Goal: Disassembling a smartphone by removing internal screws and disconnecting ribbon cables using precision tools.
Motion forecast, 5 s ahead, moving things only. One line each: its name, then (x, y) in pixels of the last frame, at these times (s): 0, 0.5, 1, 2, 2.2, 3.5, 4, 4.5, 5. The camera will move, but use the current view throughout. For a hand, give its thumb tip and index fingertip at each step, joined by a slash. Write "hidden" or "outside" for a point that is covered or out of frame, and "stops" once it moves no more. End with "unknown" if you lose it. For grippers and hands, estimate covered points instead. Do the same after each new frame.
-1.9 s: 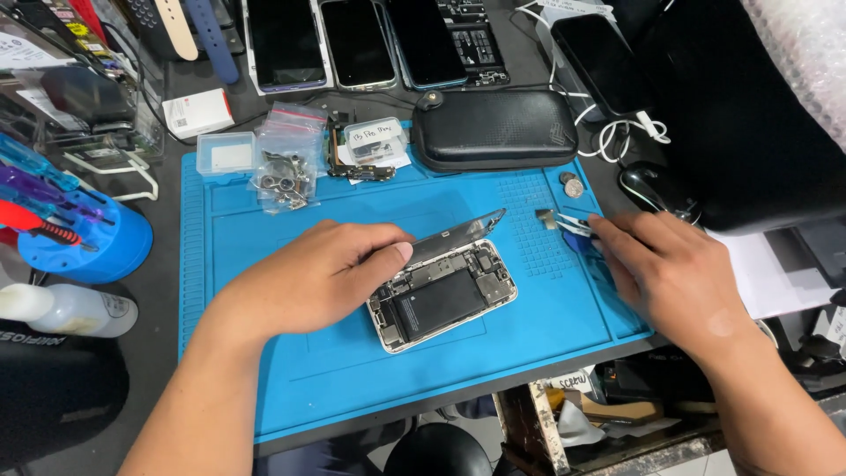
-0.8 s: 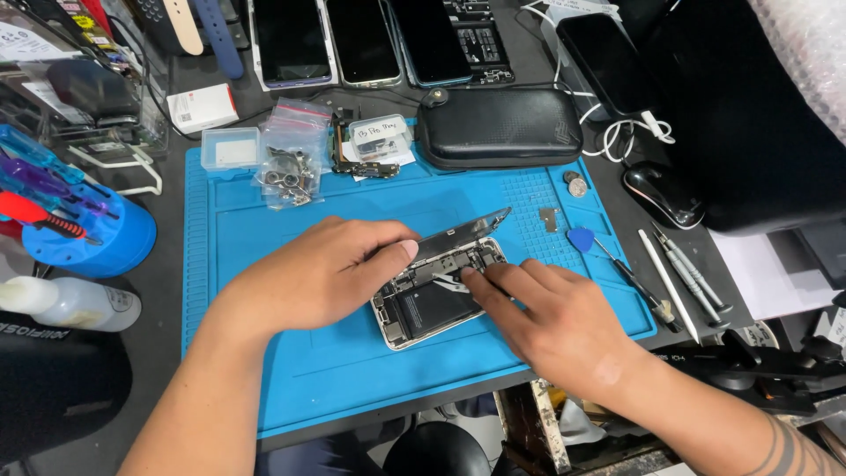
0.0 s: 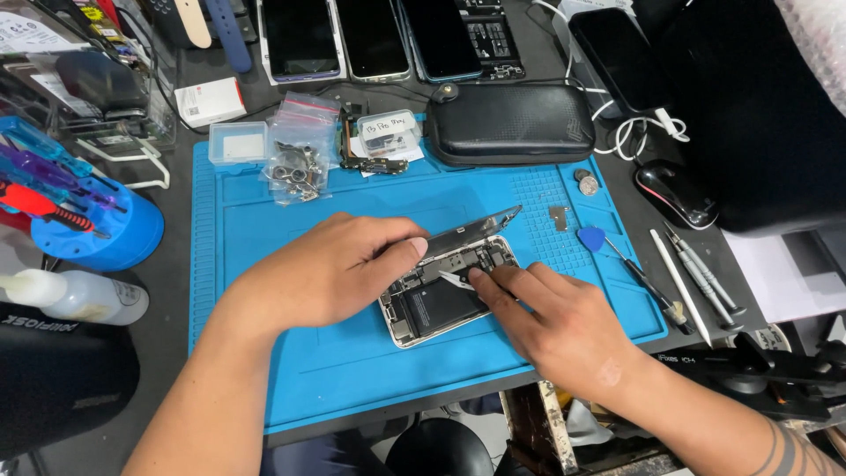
black tweezers with white tips: (463, 279) (515, 272) (589, 250) (705, 262) (686, 262) (658, 268) stops
white pry tool: (679, 286) (679, 286) (679, 286) (679, 286) (679, 286) (688, 248) (447, 263) (447, 275) (455, 282)
small metal connector bracket: (447, 266) (485, 258) (559, 244) stops
left hand: (424, 241)/(405, 281) (421, 241)/(405, 284) (424, 240)/(407, 282) (423, 242)/(402, 283) (424, 243)/(412, 283) (423, 237)/(385, 276) stops
right hand: (500, 291)/(475, 272) (552, 287)/(531, 264) (617, 266)/(602, 237) (706, 272)/(707, 249) (678, 267)/(691, 255) (679, 245)/(688, 231) (525, 263)/(486, 259) (505, 277)/(480, 268) (522, 294)/(483, 276)

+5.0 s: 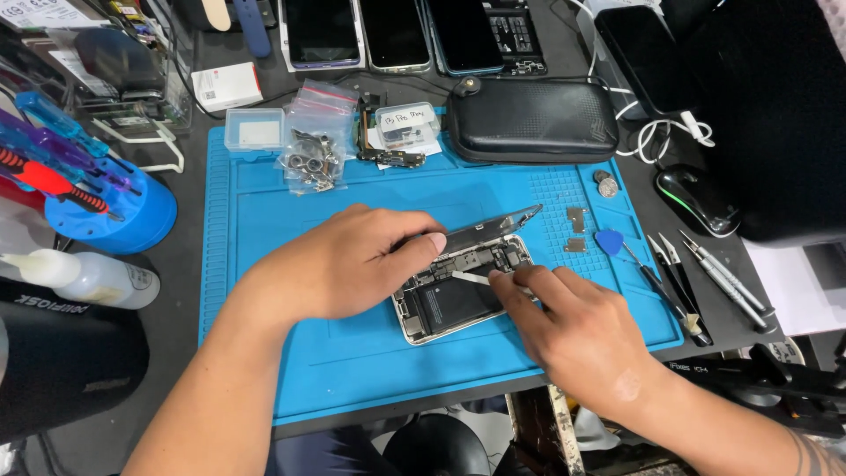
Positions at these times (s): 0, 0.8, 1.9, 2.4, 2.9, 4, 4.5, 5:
white pry tool: (481, 279) (514, 258) (520, 270) (518, 270) (518, 269) (463, 283) (465, 285) (459, 290)
right hand: (536, 294)/(497, 274) (555, 277)/(532, 251) (544, 291)/(539, 276) (541, 293)/(537, 279) (545, 292)/(536, 274) (506, 289)/(483, 286) (521, 302)/(484, 289) (511, 313)/(480, 288)

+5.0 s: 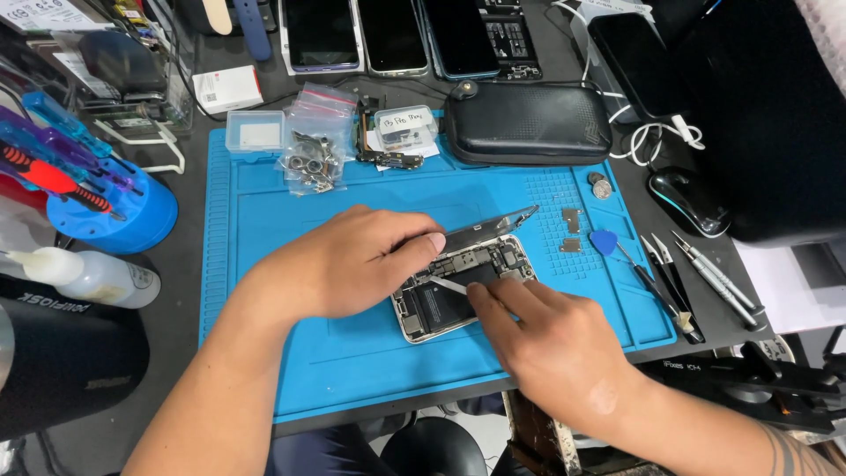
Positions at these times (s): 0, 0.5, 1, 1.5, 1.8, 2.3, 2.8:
white pry tool: (456, 287) (446, 291) (448, 291) (444, 289) (482, 272) (472, 269) (467, 274)
left hand: (440, 238)/(398, 273) (438, 239)/(412, 278) (439, 239)/(417, 278) (439, 239)/(424, 278) (439, 236)/(404, 274) (437, 236)/(403, 275) (437, 239)/(410, 278)
right hand: (508, 310)/(477, 285) (469, 321)/(455, 294) (466, 313)/(444, 304) (466, 315)/(448, 297) (523, 281)/(496, 274) (513, 269)/(490, 265) (513, 276)/(484, 266)

